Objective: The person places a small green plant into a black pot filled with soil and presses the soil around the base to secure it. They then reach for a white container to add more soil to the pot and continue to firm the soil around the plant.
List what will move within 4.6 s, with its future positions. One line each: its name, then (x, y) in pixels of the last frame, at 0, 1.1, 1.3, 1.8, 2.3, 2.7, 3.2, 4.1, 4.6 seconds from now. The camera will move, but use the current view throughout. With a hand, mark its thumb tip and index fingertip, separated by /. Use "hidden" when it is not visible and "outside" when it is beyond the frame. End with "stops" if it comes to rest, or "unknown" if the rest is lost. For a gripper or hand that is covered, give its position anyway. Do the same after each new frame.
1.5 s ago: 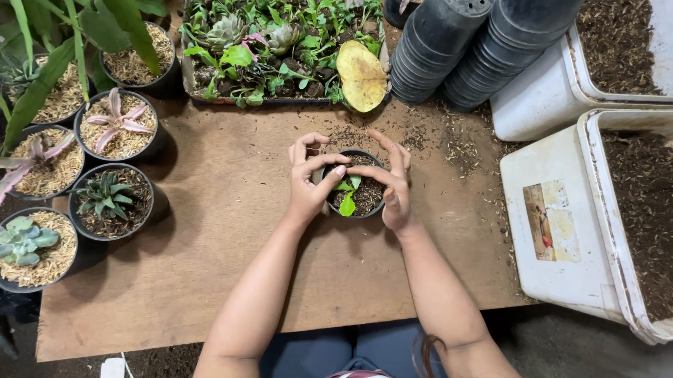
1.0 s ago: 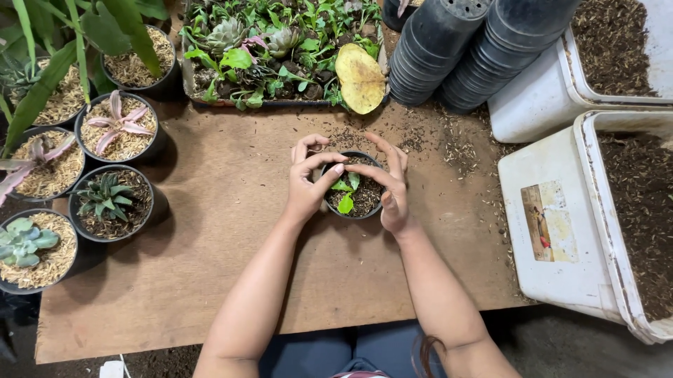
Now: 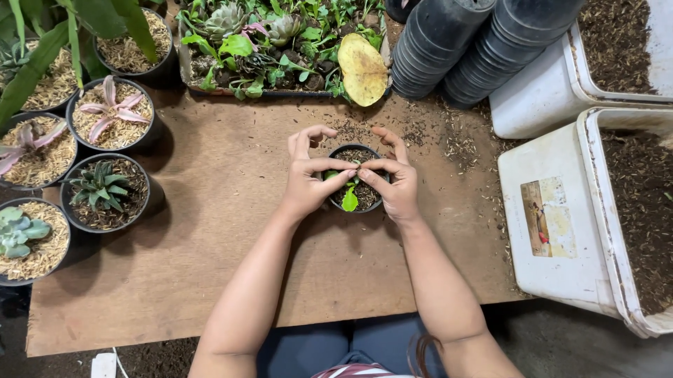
left hand: (357, 171)/(355, 163) (348, 165)/(346, 160) (344, 162)/(343, 159) (347, 164)/(343, 163) (350, 167)/(347, 164) (347, 165)/(349, 160) (350, 176)/(348, 166) (344, 161)/(341, 161) (338, 155)/(336, 159)
right hand: (358, 171)/(360, 165) (376, 160)/(372, 163) (385, 157)/(380, 166) (374, 159)/(373, 166) (371, 158)/(369, 155) (369, 162)/(370, 162) (365, 168)/(360, 161) (384, 177)/(359, 153) (395, 171)/(363, 153)

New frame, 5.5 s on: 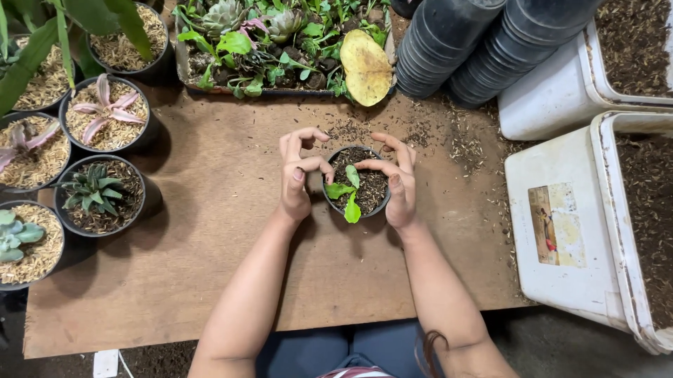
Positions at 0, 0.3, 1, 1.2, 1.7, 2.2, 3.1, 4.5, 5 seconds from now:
left hand: (302, 169)/(329, 180) (293, 172)/(348, 187) (302, 191)/(349, 180) (300, 193)/(356, 177) (304, 197)/(350, 181) (319, 213)/(358, 195) (329, 194)/(348, 157) (305, 194)/(337, 194) (313, 197)/(343, 186)
right hand: (395, 172)/(356, 163) (401, 173)/(356, 174) (396, 176)/(361, 177) (401, 170)/(363, 173) (402, 171)/(361, 177) (424, 171)/(374, 182) (395, 179)/(355, 156) (394, 213)/(354, 200) (405, 198)/(362, 200)

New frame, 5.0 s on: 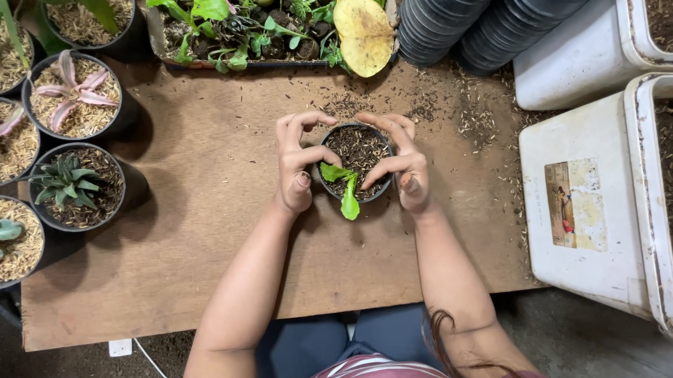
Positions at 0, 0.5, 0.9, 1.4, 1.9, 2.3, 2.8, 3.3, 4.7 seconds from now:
left hand: (306, 184)/(340, 169) (322, 184)/(343, 158) (320, 184)/(340, 146) (319, 180)/(337, 147) (327, 177)/(344, 132) (325, 194)/(349, 150) (327, 201)/(349, 154) (326, 188)/(344, 133) (318, 198)/(342, 152)
right hand: (407, 181)/(361, 184) (402, 156)/(363, 159) (405, 152)/(363, 146) (402, 155)/(359, 141) (397, 156)/(356, 133) (413, 147)/(370, 158) (408, 152)/(359, 161) (402, 157)/(356, 142) (417, 148)/(373, 163)

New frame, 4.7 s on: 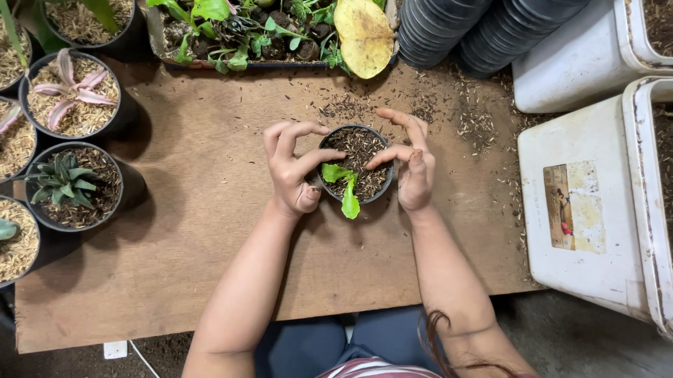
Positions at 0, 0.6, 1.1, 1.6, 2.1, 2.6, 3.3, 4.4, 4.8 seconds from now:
small green seedling: (345, 185) (346, 185) (347, 188) (365, 178) (349, 168) (347, 172) (347, 171) (348, 170) (352, 181)
left hand: (318, 199)/(343, 154) (319, 199)/(334, 164) (311, 203)/(334, 174) (323, 211)/(353, 179) (316, 213)/(352, 176) (320, 211)/(330, 178) (319, 209)/(329, 176) (299, 184)/(327, 143) (316, 201)/(337, 165)
right hand: (418, 150)/(373, 165) (401, 154)/(374, 179) (401, 169)/(366, 193) (406, 172)/(367, 189) (386, 186)/(353, 187) (416, 148)/(376, 163) (404, 155)/(367, 153) (394, 161)/(362, 147) (397, 171)/(359, 137)

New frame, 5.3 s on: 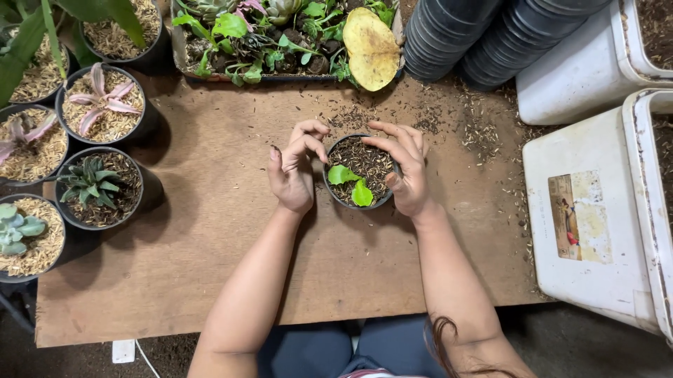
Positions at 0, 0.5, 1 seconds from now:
left hand: (272, 152)/(325, 162) (298, 153)/(342, 148) (336, 147)/(344, 145)

